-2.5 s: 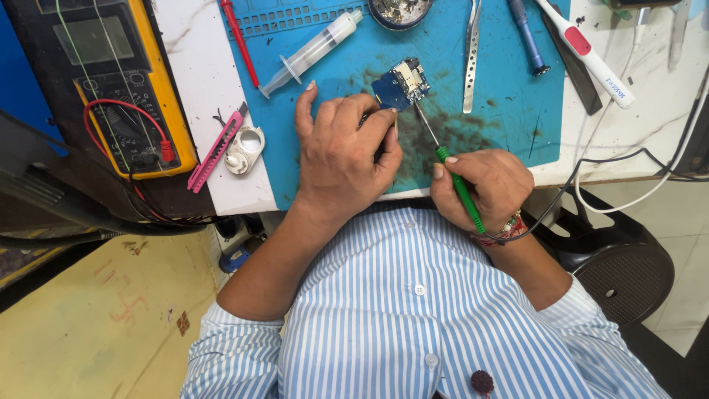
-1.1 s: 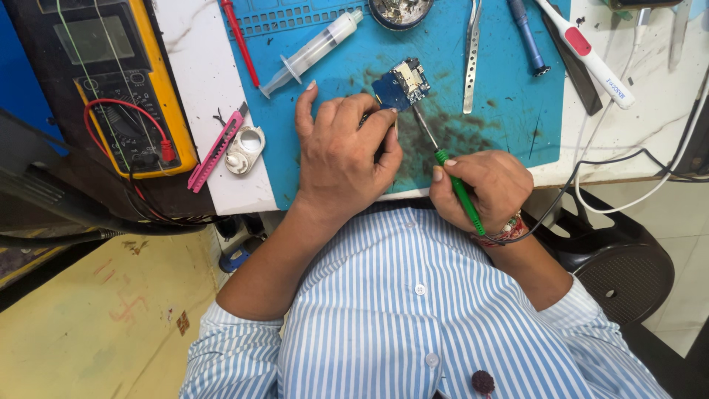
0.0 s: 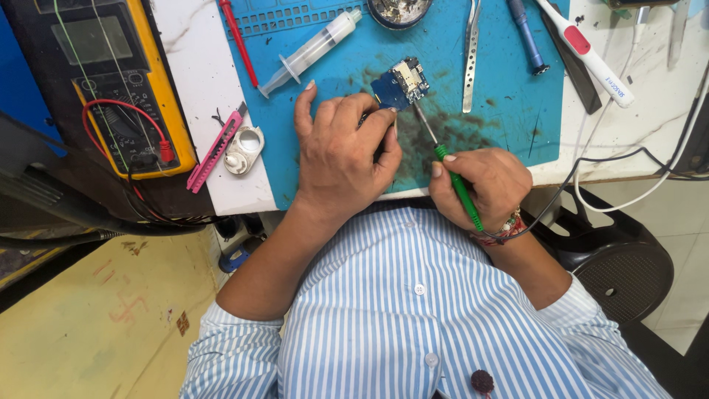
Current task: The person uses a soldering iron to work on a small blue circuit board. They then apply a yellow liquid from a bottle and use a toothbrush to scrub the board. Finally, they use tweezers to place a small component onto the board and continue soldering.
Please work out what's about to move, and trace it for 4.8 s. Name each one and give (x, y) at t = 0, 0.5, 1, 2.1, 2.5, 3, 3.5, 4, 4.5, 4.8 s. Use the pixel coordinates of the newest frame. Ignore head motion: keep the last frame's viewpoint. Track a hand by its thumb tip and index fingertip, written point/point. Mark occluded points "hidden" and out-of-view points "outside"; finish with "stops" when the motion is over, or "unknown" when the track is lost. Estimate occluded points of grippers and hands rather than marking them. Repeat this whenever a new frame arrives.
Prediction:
green-handled soldering iron: (446, 163) (446, 163) (447, 162) (445, 162) (445, 161) (444, 162) (449, 157) (452, 168) outside outside
small blue circuit board: (397, 86) (398, 87) (396, 88) (397, 88) (397, 88) (397, 88) (397, 88) (400, 89) (389, 91) (347, 118)
left hand: (395, 133)/(390, 115) (395, 133)/(390, 115) (395, 133)/(390, 116) (394, 134)/(391, 116) (394, 135)/(390, 117) (395, 134)/(390, 117) (395, 134)/(390, 115) (395, 133)/(391, 115) (385, 136)/(382, 118) (353, 154)/(348, 137)
right hand: (438, 163)/(451, 161) (436, 162)/(449, 160) (437, 163)/(451, 160) (435, 162)/(449, 159) (435, 161)/(449, 158) (435, 161)/(449, 158) (439, 159)/(451, 156) (448, 162)/(459, 159) (708, 121)/(708, 120) outside

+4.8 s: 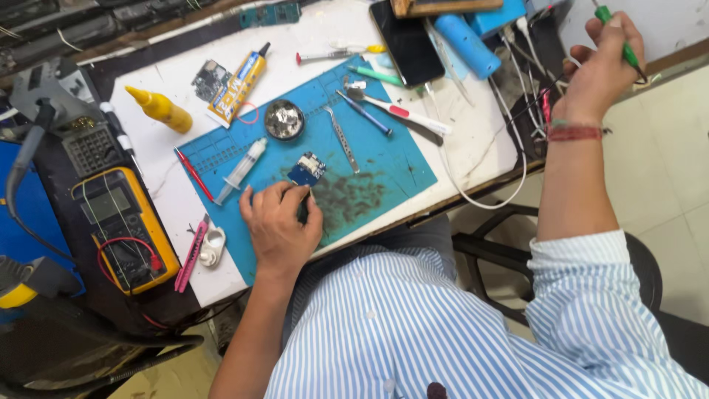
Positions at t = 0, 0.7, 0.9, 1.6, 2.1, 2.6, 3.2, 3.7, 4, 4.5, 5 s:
small blue circuit board: (306, 172) (309, 163) (316, 178) (317, 186) (324, 177) (324, 178) (325, 177) (319, 186) (332, 189) (326, 176) (329, 179)
yellow squeeze bottle: (163, 110) (163, 110) (163, 110) (289, 132) (336, 188) (329, 190) (330, 161) (216, 105) (152, 73) (152, 73) hidden
white and pink toothbrush: (400, 112) (400, 112) (400, 112) (400, 112) (400, 112) (400, 112) (400, 112) (400, 112) (400, 112) (430, 113) (347, 182)
left hand: (313, 196)/(308, 185) (322, 183)/(311, 168) (339, 196)/(332, 174) (310, 192)/(299, 159) (315, 182)/(310, 158) (315, 181)/(309, 157) (315, 180)/(309, 158) (318, 185)/(307, 165) (316, 182)/(300, 157) (313, 179)/(300, 148) (316, 180)/(304, 151)
right hand: (620, 21)/(620, 12) (609, 27)/(596, 22) (401, 100)/(408, 85) (319, 127)/(335, 86) (365, 191)/(372, 159) (364, 192)/(364, 161) (350, 165)/(361, 134) unknown

